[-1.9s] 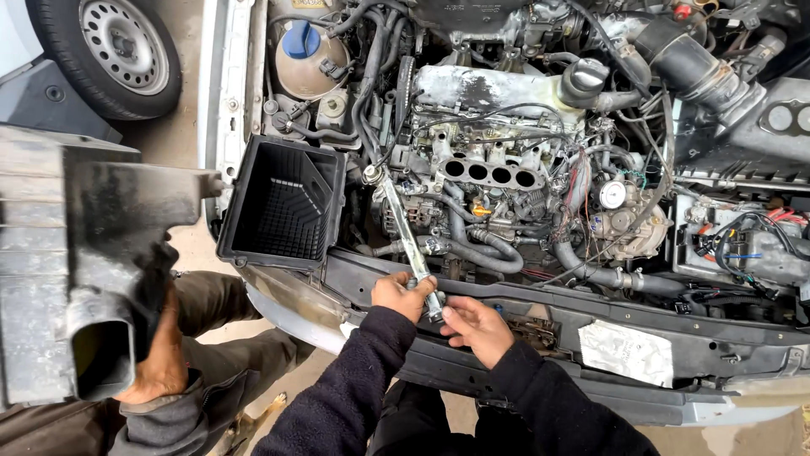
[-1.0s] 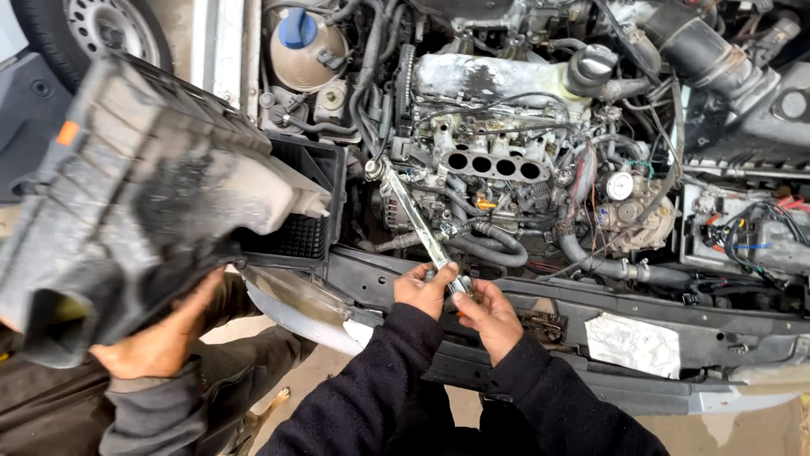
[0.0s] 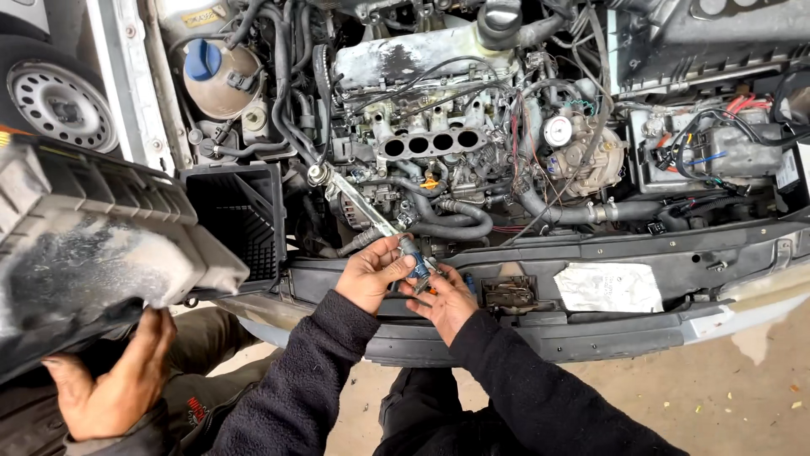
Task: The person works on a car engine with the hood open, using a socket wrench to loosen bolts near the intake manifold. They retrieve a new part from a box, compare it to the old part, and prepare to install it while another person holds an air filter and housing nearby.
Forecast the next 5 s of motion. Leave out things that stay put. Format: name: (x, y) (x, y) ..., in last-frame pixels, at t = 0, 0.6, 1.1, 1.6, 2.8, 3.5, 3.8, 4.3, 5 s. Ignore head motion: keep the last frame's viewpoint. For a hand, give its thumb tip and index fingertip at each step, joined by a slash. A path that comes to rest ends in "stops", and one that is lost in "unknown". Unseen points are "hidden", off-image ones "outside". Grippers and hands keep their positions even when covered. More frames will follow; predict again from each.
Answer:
silver metal fuel rail: (376, 220) (370, 218) (365, 211) (360, 201) (368, 220) (357, 221) (358, 222) (356, 223) (363, 233)
blue and grey fuel injector: (414, 260) (411, 249) hidden hidden hidden hidden hidden (383, 225) (392, 232)
left hand: (408, 260)/(412, 242) (412, 256)/(405, 237) (450, 241)/(448, 219) (432, 249)/(439, 234) (426, 269)/(437, 245) (420, 273)/(413, 259) (417, 269)/(413, 260) (423, 281)/(417, 252) (390, 259)/(390, 262)
right hand: (432, 272)/(429, 267) (422, 278)/(426, 272) (409, 280)/(410, 277) (403, 283)/(408, 276) (396, 297)/(405, 283) (392, 305)/(402, 285) (391, 302)/(399, 290) (393, 304)/(396, 292) (421, 320)/(437, 291)

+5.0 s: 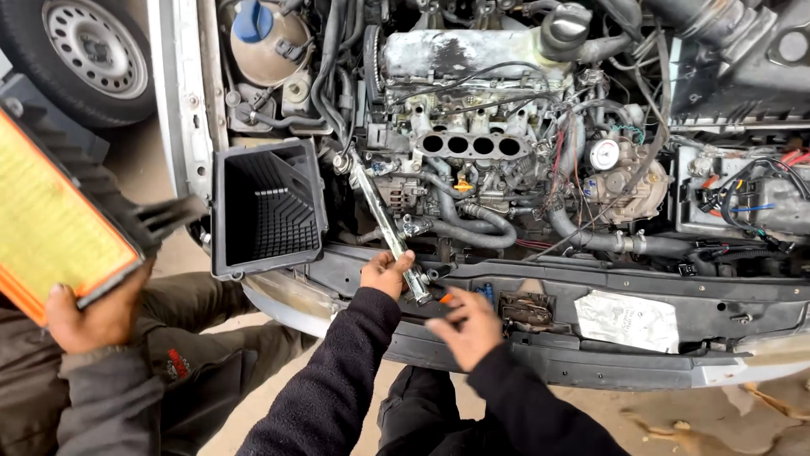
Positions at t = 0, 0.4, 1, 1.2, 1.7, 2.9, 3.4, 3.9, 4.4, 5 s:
silver metal fuel rail: (383, 224) (381, 218) (375, 218) (373, 219) (374, 214) (372, 217) (367, 218) (358, 216) stops
blue and grey fuel injector: (413, 227) (414, 223) (410, 226) (408, 226) (410, 225) (408, 227) (406, 233) (397, 236) stops
blue and grey fuel injector: (487, 294) (487, 291) (495, 266) (478, 239) (459, 212) (394, 199) (394, 207) (388, 204) stops
left hand: (409, 253)/(406, 257) (407, 253)/(405, 252) (403, 253)/(401, 252) (401, 254)/(399, 253) (402, 252)/(397, 247) (396, 253)/(388, 238) (389, 237)/(382, 224) (357, 208)/(375, 222) stops
right hand: (436, 318)/(454, 292) (481, 305)/(503, 283) (492, 278)/(501, 266) (481, 249)/(485, 235) (471, 212)/(458, 202) (393, 189)/(385, 200) (395, 217)/(384, 208) (386, 215)/(379, 206) (381, 213)/(379, 206) (379, 213)/(377, 206)

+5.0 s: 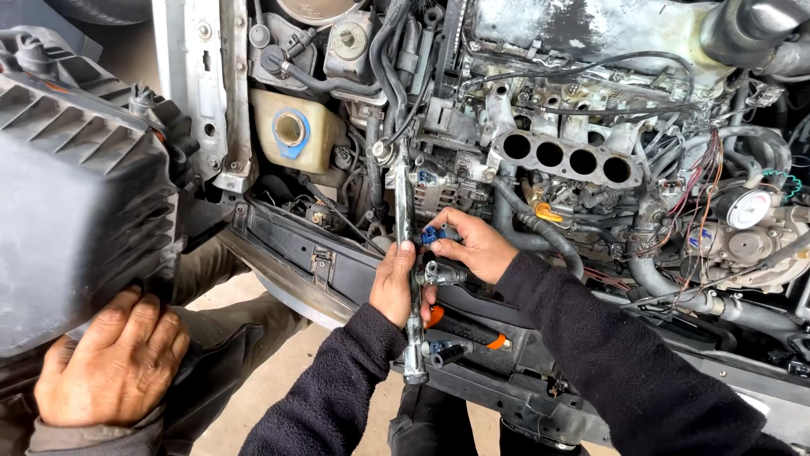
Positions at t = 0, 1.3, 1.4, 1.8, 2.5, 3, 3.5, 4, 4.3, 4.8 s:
silver metal fuel rail: (406, 251) (481, 284) stops
blue and grey fuel injector: (443, 272) (500, 290) stops
blue and grey fuel injector: (437, 234) (673, 416) (680, 399) (659, 368) (664, 371) (668, 372) (662, 370) (697, 398) outside outside
left hand: (405, 240)/(425, 253) (550, 360)/(539, 348) (606, 372)/(592, 358) (624, 354)/(606, 336) (634, 367)/(605, 319) (604, 350)/(593, 334) (611, 361)/(609, 342) outside/(679, 427) outside outside
right hand: (432, 245)/(429, 234) (650, 414)/(656, 396) (657, 389)/(669, 374) (638, 359)/(650, 350) (642, 362)/(656, 353) (643, 361)/(658, 351) (635, 361)/(651, 349) (695, 413)/(689, 394) outside outside

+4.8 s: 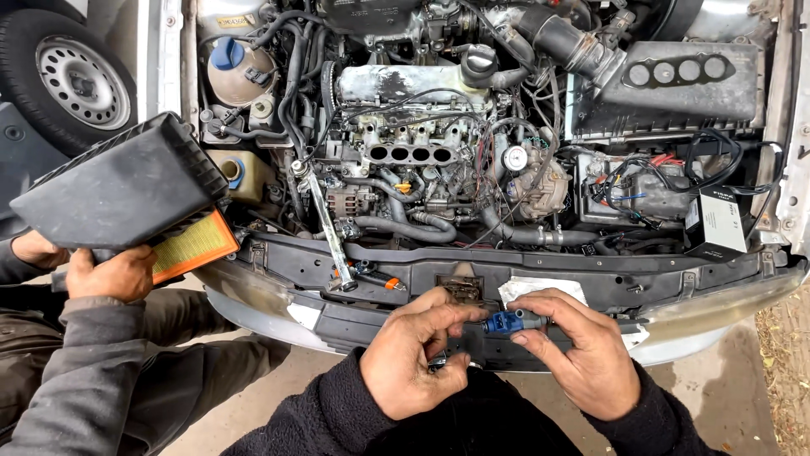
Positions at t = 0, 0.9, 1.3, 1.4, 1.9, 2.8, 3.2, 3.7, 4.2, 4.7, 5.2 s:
left hand: (460, 363)/(484, 315) (459, 372)/(480, 308) (455, 376)/(478, 316) (456, 375)/(478, 304) (457, 381)/(479, 303) (459, 366)/(489, 308) (456, 368)/(492, 323) (506, 373)/(552, 356) (495, 365)/(491, 292) (492, 373)/(487, 309) (492, 384)/(482, 325)
right hand: (518, 338)/(516, 308) (508, 333)/(508, 301) (509, 326)/(513, 303) (510, 325)/(513, 302) (518, 314)/(516, 306) (521, 324)/(522, 313) (534, 307)/(520, 324) (530, 315)/(517, 337) (523, 330)/(520, 304) (523, 327)/(524, 300) (529, 317)/(524, 304)

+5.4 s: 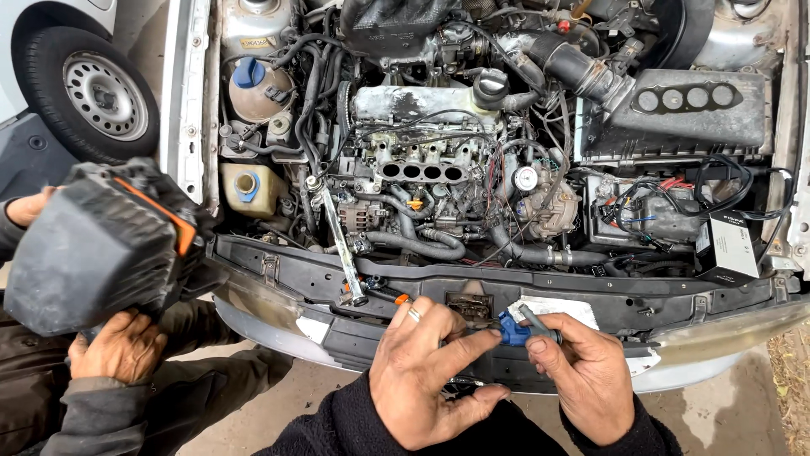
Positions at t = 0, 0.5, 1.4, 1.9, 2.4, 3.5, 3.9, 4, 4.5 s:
blue and grey fuel injector: (520, 332) (523, 332) (524, 330) (522, 330) hidden (520, 329) (541, 328) (566, 318) (714, 325)
left hand: (496, 402)/(491, 337) (506, 414)/(492, 333) (513, 427)/(495, 331) (501, 421)/(505, 354) (512, 363)/(544, 325) (484, 386)/(497, 325) (488, 382)/(511, 338) (486, 392)/(512, 350) (474, 363)/(476, 329)
right hand: (532, 341)/(524, 327) (542, 337)/(533, 325) (543, 335)/(533, 324) (548, 326)/(534, 337) (531, 332)/(519, 334) (541, 325)/(533, 328) (574, 311)/(556, 329) (600, 307)/(580, 328) (756, 331)/(722, 343)

